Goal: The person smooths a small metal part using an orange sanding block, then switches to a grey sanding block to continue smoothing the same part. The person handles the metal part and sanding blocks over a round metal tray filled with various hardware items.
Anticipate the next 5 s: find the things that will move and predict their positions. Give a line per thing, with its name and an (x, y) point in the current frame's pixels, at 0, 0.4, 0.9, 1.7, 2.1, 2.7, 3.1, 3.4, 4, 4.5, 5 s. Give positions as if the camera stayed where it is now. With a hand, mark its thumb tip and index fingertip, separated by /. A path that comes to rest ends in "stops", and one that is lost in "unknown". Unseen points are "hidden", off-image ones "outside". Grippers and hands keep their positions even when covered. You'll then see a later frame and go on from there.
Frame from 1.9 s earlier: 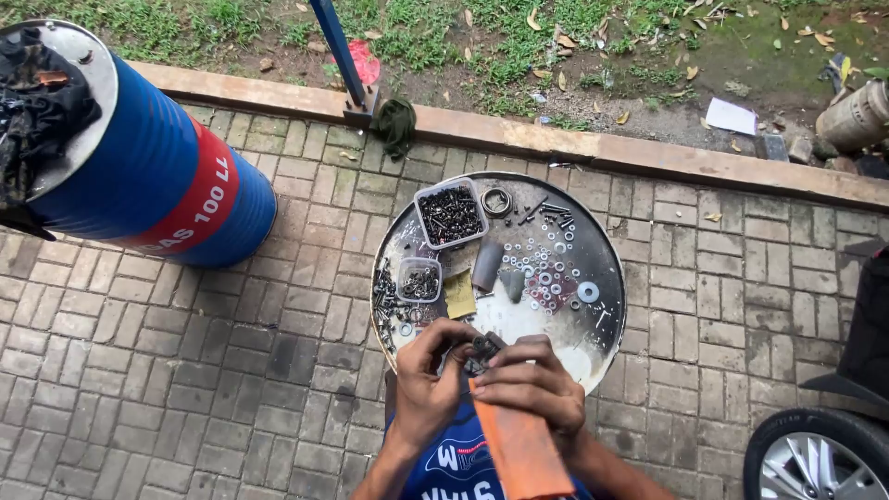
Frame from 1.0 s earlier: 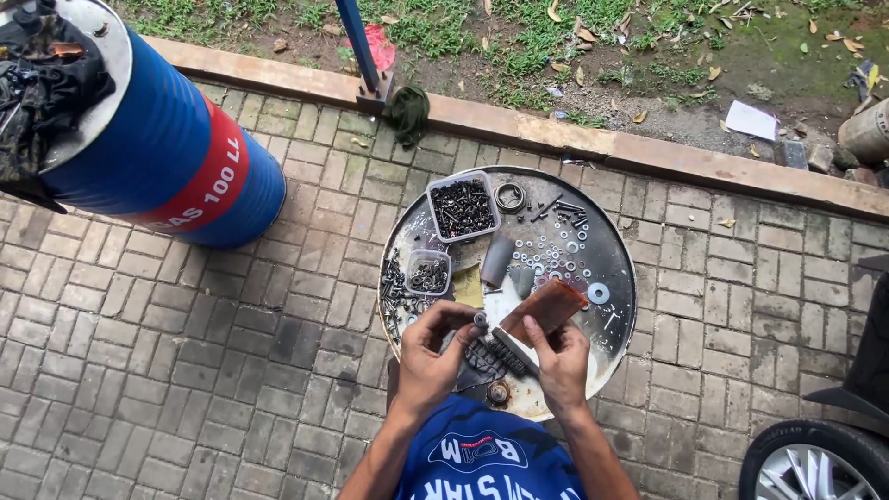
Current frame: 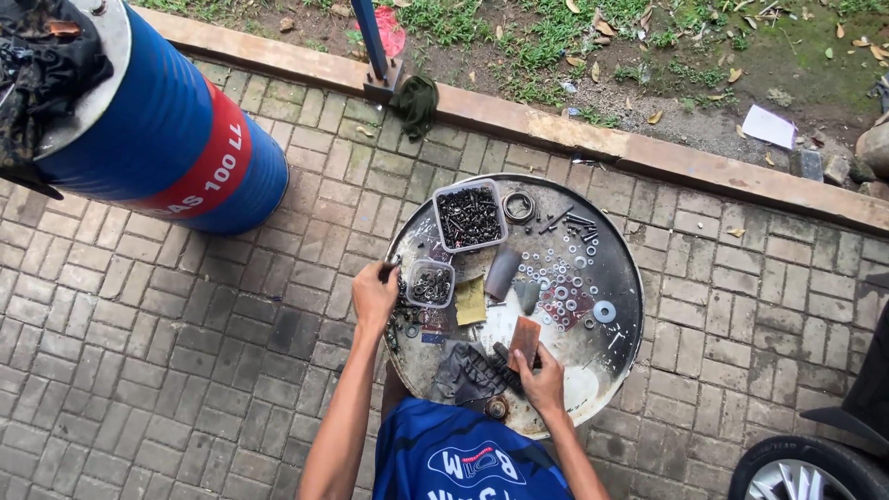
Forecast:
orange sanding block: (524, 343) (523, 350) (521, 351) (521, 348) (559, 320) (606, 421) (605, 420) (564, 459) (537, 472) (627, 386) (522, 340)
small dark metal bolt: (392, 264) (433, 207) hidden hidden hidden hidden hidden hidden hidden hidden hidden
small dark metal bolt: hidden hidden hidden (447, 249) (477, 314) (505, 365) (519, 366) (524, 367) (535, 384) (527, 376) (501, 344)
left hand: (395, 271)/(392, 265) (439, 214)/(435, 205) (431, 202)/(435, 208) (440, 256)/(437, 240) (472, 322)/(469, 305) (502, 373)/(505, 361) (518, 373)/(515, 366) (522, 366)/(520, 368) (530, 383)/(527, 385) (523, 377)/(522, 373) (501, 350)/(501, 342)
right hand: (515, 352)/(520, 342) (516, 357)/(513, 363) (516, 357)/(516, 359) (514, 354)/(514, 351) (537, 332)/(535, 322) (555, 385)/(551, 375) (559, 394)/(562, 378) (573, 447)/(547, 397) (539, 451)/(532, 437) (591, 363)/(582, 346) (521, 400)/(544, 314)

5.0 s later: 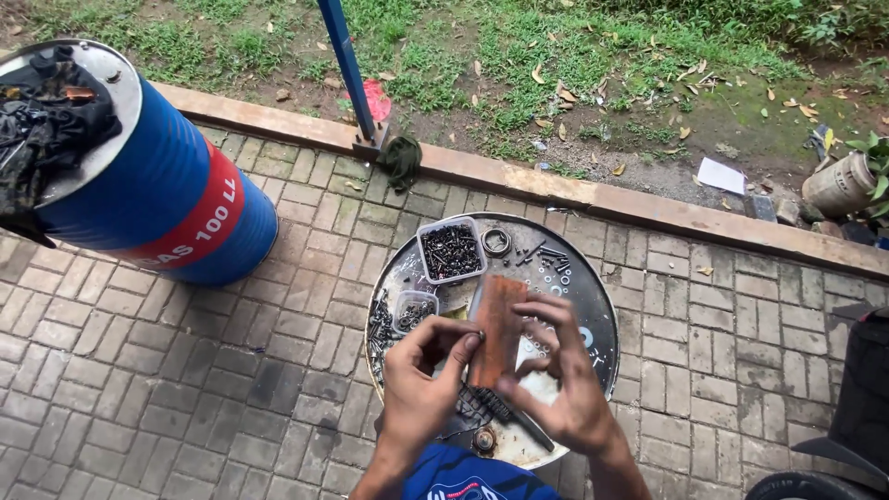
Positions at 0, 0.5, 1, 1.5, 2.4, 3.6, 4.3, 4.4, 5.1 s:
orange sanding block: (496, 331) (559, 369) (522, 350) (522, 337) (529, 371) (523, 385) (525, 396) (514, 424) (514, 420)
small dark metal bolt: (478, 336) (496, 361) (498, 362) (487, 340) (492, 367) (483, 382) (484, 391) (483, 392) (489, 387)
left hand: (478, 341)/(478, 335) (494, 361)/(496, 354) (494, 365)/(497, 358) (483, 344)/(487, 341) (486, 362)/(485, 368) (480, 376)/(477, 389) (484, 386)/(477, 399) (481, 385)/(477, 398) (485, 377)/(481, 393)
right hand: (498, 383)/(515, 309) (553, 368)/(552, 360) (526, 348)/(566, 317) (503, 364)/(514, 329) (512, 401)/(502, 383) (495, 414)/(491, 394) (498, 420)/(494, 405) (491, 459)/(474, 445) (491, 449)/(475, 439)

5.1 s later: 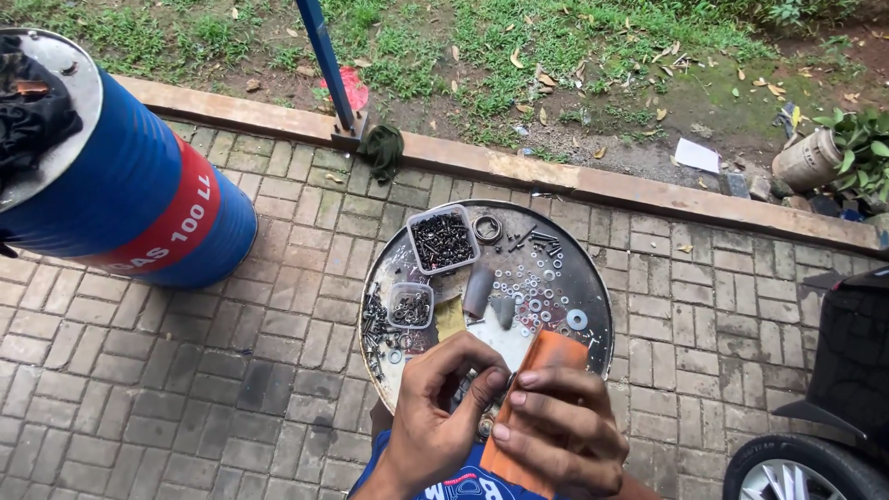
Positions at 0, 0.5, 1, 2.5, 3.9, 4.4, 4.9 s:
orange sanding block: (536, 410) (542, 400) (544, 390) (578, 375) (594, 393) (593, 388) (593, 370)
small dark metal bolt: (508, 378) (510, 373) (512, 371) (533, 374) (553, 381) (552, 389) (546, 379)
left hand: (504, 368)/(499, 384) (507, 366)/(503, 376) (505, 361)/(506, 374) (513, 364)/(520, 381) (547, 374)/(542, 384) (542, 379)/(542, 393) (537, 369)/(532, 386)
right hand: (516, 441)/(497, 432) (521, 433)/(501, 420) (518, 417)/(511, 406) (557, 407)/(549, 387) (562, 416)/(561, 405) (555, 402)/(562, 401) (566, 406)/(560, 381)

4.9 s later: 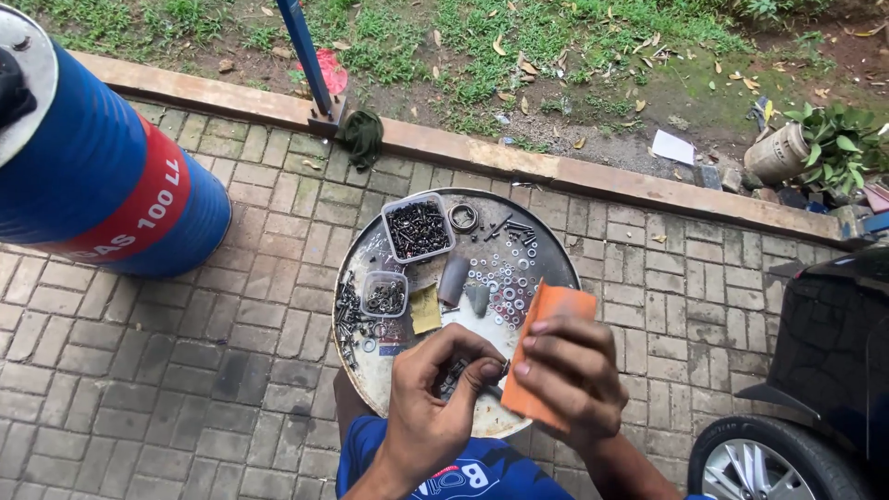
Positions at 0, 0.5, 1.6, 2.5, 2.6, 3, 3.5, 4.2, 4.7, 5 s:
orange sanding block: (550, 357) (517, 357) (480, 335) (562, 366) (551, 387) (554, 357) (552, 375) (563, 364) (538, 397) (565, 390)
small dark metal bolt: (504, 367) (480, 351) (446, 325) (517, 372) (512, 372) (506, 367) (508, 376) (511, 391) (497, 387) (519, 376)
left hand: (496, 357)/(491, 373) (469, 339)/(468, 355) (435, 313)/(436, 327) (502, 362)/(505, 376) (497, 361)/(497, 375) (490, 357)/(491, 369) (494, 364)/(496, 385) (500, 381)/(500, 395) (496, 384)/(494, 395) (516, 371)/(516, 375)
right hand: (523, 392)/(518, 368) (494, 387)/(490, 368) (451, 383)/(451, 345) (540, 427)/(529, 378) (520, 408)/(519, 404) (523, 382)/(524, 375) (525, 420)/(518, 390) (553, 409)/(536, 377) (538, 431)/(513, 418) (577, 448)/(536, 407)

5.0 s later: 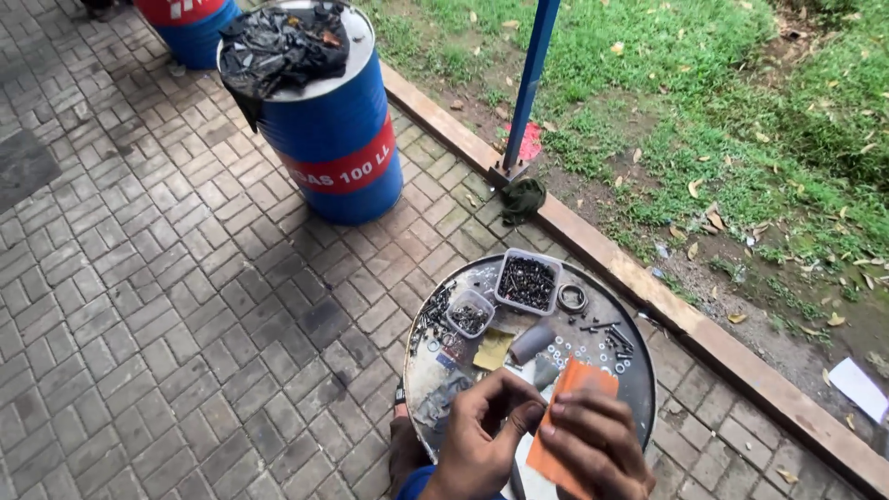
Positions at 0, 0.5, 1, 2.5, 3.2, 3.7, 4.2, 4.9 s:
orange sanding block: (574, 426) (600, 454) (609, 477) (558, 397) (522, 347) (521, 332) (526, 330) (524, 343)
small dark metal bolt: (542, 408) (568, 418) (574, 446) (523, 389) (492, 341) (494, 329) (496, 323) (495, 337)
left hand: (541, 402)/(539, 407) (563, 412)/(564, 414) (567, 438)/(569, 440) (505, 375)/(517, 382) (489, 331)/(490, 338) (491, 322)/(494, 330) (491, 312)/(495, 320) (492, 321)/(497, 331)
right hand: (557, 474)/(541, 427) (579, 480)/(566, 456) (570, 490)/(574, 486) (528, 438)/(530, 397) (495, 355)/(495, 341) (495, 342)/(496, 327) (498, 357)/(491, 335) (507, 360)/(499, 338)

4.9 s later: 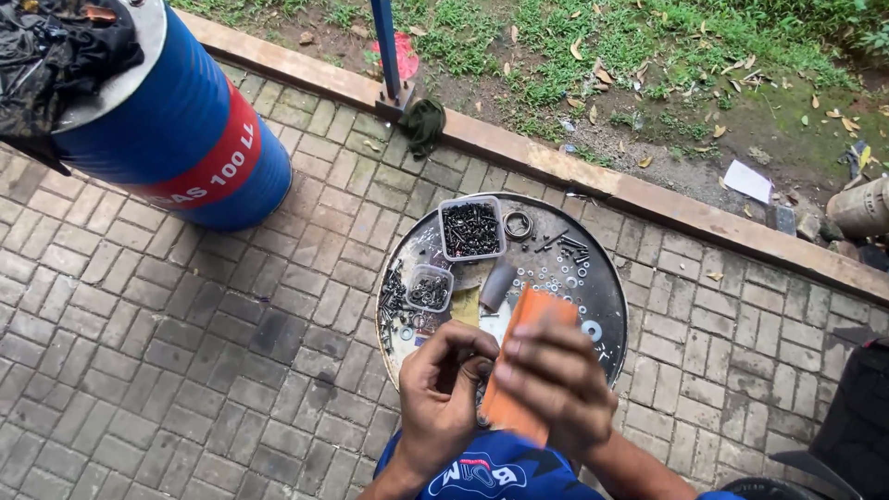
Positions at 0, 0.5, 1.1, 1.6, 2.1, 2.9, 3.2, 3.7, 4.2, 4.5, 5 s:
orange sanding block: (529, 365) (521, 370) (527, 352) (518, 353) (533, 323) (519, 381) (528, 360) (535, 363) (537, 374) (531, 402) (559, 325)
left hand: (483, 349)/(491, 355) (475, 348)/(484, 352) (471, 349)/(485, 351) (468, 347)/(478, 351) (472, 351)/(476, 351) (477, 359)/(481, 361) (483, 363)/(487, 370) (490, 359)/(498, 373) (492, 363)/(500, 379) (499, 368)/(504, 387) (495, 364)/(505, 374)
right hand: (521, 395)/(500, 369) (505, 410)/(490, 381) (508, 378)/(495, 358) (491, 369)/(485, 361) (518, 336)/(509, 326) (500, 403)/(492, 386) (500, 374)/(497, 364) (509, 377)/(505, 367) (516, 393)/(507, 376) (514, 427)/(503, 410) (557, 334)/(549, 309)

